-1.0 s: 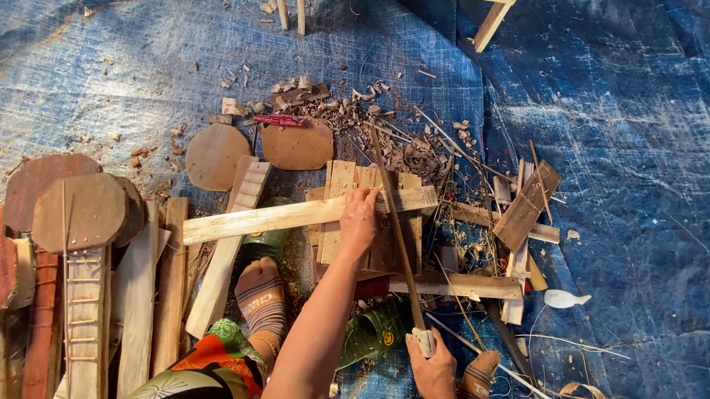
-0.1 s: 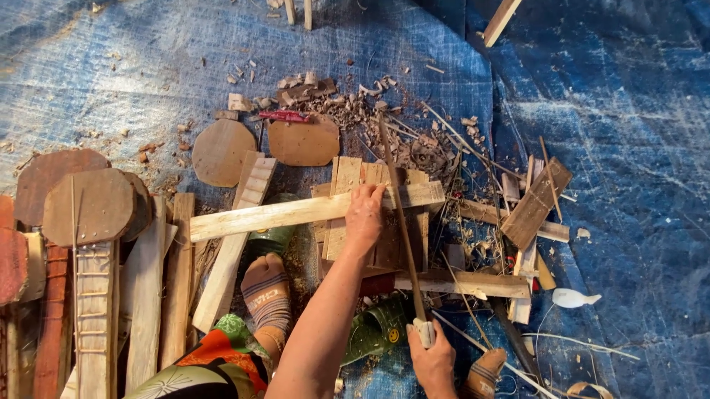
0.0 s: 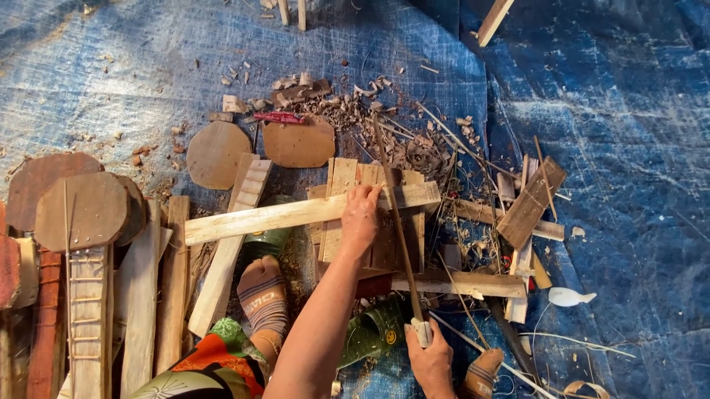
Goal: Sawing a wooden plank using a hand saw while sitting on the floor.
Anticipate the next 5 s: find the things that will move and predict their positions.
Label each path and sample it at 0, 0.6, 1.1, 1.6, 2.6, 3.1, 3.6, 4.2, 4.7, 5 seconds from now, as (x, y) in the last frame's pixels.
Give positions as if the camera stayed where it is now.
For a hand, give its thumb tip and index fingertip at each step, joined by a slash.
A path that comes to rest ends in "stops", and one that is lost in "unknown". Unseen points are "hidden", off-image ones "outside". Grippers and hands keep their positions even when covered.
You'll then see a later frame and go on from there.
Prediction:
hand saw with pale handle: (399, 233) (402, 231) (399, 221) (397, 214) (397, 213) (398, 214) (400, 215) (406, 225) (405, 242) (406, 239)
right hand: (408, 330)/(418, 325) (407, 331)/(418, 328) (403, 318)/(411, 313) (403, 306)/(411, 303) (402, 306)/(408, 303) (401, 307)/(408, 305) (402, 309)/(408, 308) (407, 322)/(415, 322) (409, 344)/(421, 337) (411, 341)/(422, 334)

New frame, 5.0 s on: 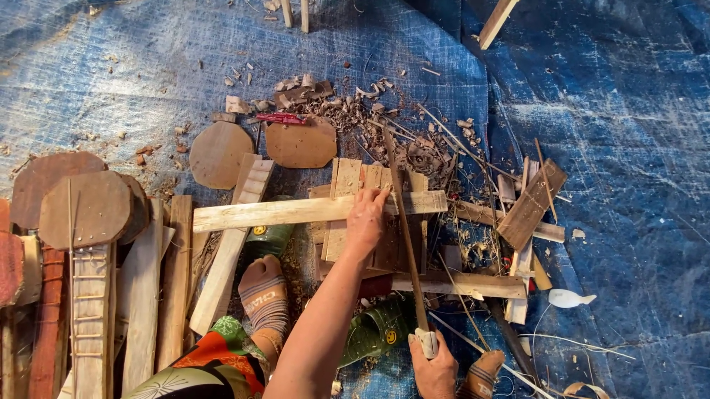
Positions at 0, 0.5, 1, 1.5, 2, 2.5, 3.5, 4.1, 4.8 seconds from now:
hand saw with pale handle: (407, 241) (406, 239) (405, 238) (402, 226) (402, 221) (402, 217) (404, 222) stops
right hand: (412, 342)/(422, 335) (409, 341)/(420, 334) (406, 334)/(416, 333) (405, 322)/(412, 321) (404, 317)/(411, 315) (404, 314)/(409, 313) (403, 318)/(408, 313) (404, 315)/(410, 309) (401, 317)/(405, 314)

